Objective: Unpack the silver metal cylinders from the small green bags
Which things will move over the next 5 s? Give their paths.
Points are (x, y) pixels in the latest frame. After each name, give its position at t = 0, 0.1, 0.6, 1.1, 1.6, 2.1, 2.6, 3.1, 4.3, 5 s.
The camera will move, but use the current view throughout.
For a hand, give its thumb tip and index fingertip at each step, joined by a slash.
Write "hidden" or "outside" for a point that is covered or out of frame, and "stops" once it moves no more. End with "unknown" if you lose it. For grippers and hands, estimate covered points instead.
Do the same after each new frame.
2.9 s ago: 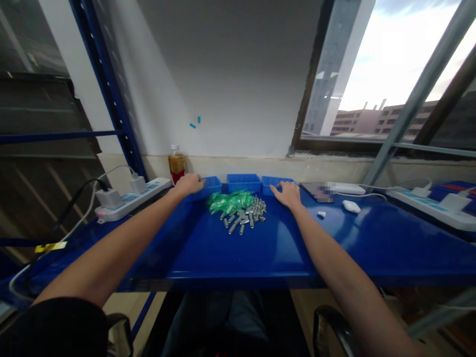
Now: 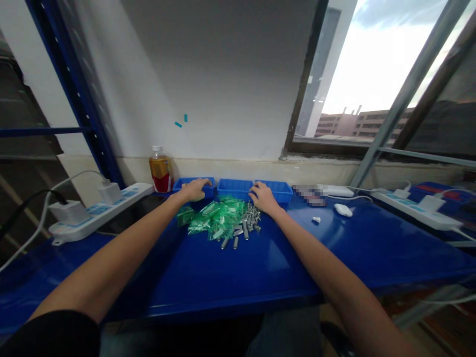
blue plastic bin: (194, 189) (196, 188) (186, 195) stops
small green bag: hidden hidden hidden hidden hidden (223, 207) (228, 192) (225, 194) (230, 190) (228, 196)
left hand: (203, 194)/(212, 186) (209, 195)/(216, 182) (214, 196)/(217, 182) (215, 197)/(216, 189) (218, 201)/(216, 194) (220, 207)/(226, 203) (223, 198)/(230, 196) (217, 190)/(222, 199) (226, 200)/(224, 189) (218, 201)/(223, 200)
right hand: (250, 194)/(249, 193) (249, 194)/(248, 193) (246, 195)/(246, 192) (251, 198)/(246, 196) (251, 198)/(248, 200) (249, 195)/(247, 198) (233, 186)/(228, 200) (232, 198)/(230, 199) (234, 194)/(239, 194) (238, 192)/(237, 197)

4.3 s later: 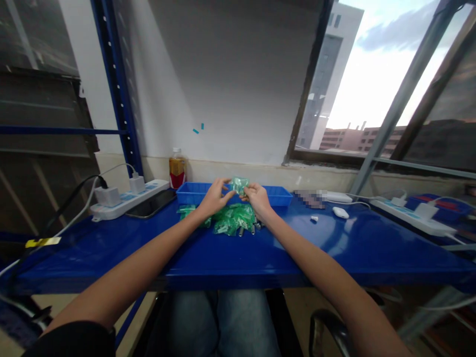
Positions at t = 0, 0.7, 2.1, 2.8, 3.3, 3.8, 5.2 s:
small green bag: (238, 185) (236, 190) (237, 184) (235, 186) (228, 189) (234, 189) hidden
left hand: (234, 193)/(232, 185) (228, 194)/(231, 195) (233, 193)/(234, 188) (229, 193)/(233, 189) (224, 180)/(229, 194) (230, 194)/(232, 190) (198, 185)/(200, 182)

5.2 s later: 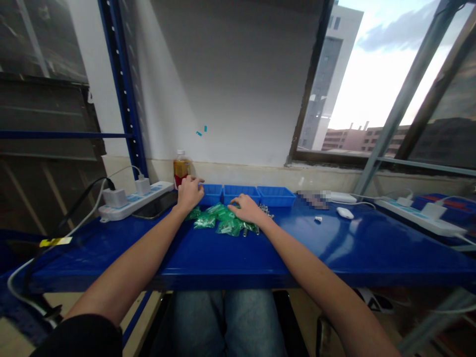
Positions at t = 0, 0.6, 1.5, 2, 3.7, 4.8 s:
small green bag: hidden (235, 199) (238, 195) (228, 191) (239, 191) (243, 197)
left hand: (201, 186)/(203, 183) (230, 200)/(233, 194) (231, 201)/(236, 201) (223, 183)/(227, 196) (236, 195)/(237, 197) (239, 199)/(243, 199)
right hand: (228, 207)/(230, 205) (240, 189)/(241, 194) (242, 186)/(244, 200) (237, 194)/(231, 191) (240, 186)/(237, 199) (240, 183)/(236, 197)

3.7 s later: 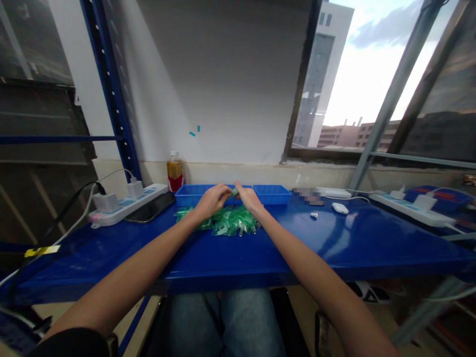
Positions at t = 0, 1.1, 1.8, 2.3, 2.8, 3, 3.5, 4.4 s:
left hand: (231, 195)/(232, 197) (234, 199)/(238, 199) (227, 182)/(230, 193) (232, 200)/(237, 193) (224, 182)/(227, 195) (225, 186)/(226, 189) (237, 198)/(237, 199) (236, 200)/(238, 196)
right hand: (235, 186)/(233, 199) (235, 183)/(232, 197) (228, 190)/(225, 186) unknown

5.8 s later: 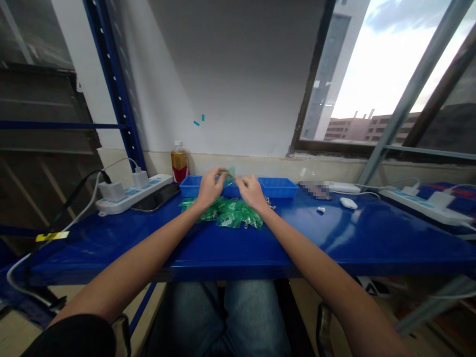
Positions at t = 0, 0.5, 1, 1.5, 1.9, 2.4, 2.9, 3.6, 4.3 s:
small green bag: (228, 177) (232, 182) (243, 184) (235, 183) (235, 176) (234, 181) (198, 165) hidden hidden
left hand: (228, 176)/(229, 174) (228, 173)/(234, 188) (240, 193)/(243, 186) (233, 178)/(233, 187) (233, 180)/(236, 179) (233, 175)/(237, 189) (195, 163)/(203, 168) (208, 201)/(222, 201) (200, 203)/(212, 204)
right hand: (236, 179)/(234, 186) (239, 183)/(234, 182) (243, 176)/(237, 186) (243, 188)/(232, 182) (244, 182)/(238, 179) (241, 184)/(233, 180) (238, 189)/(236, 186) (233, 199)/(230, 197) (232, 200)/(230, 199)

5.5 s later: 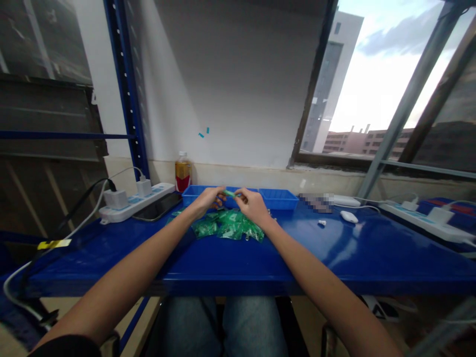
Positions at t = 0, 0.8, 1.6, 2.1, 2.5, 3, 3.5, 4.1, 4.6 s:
small green bag: (230, 194) (240, 189) (237, 194) (231, 193) (232, 185) (236, 195) (228, 195) (237, 199) (229, 191)
left hand: (226, 187)/(228, 197) (233, 191)/(234, 199) (228, 197)/(231, 194) (230, 186)/(233, 202) (232, 193)/(231, 192) (226, 204)/(236, 194) (228, 186)/(230, 198) (233, 205)/(242, 196) (225, 181)/(231, 196)
right hand: (237, 199)/(234, 197) (246, 189)/(246, 191) (243, 185)/(236, 197) (239, 195)/(231, 193) (239, 196)/(235, 193) (241, 190)/(243, 202) (237, 199)/(229, 193) (242, 192)/(242, 203) (241, 197)/(233, 193)

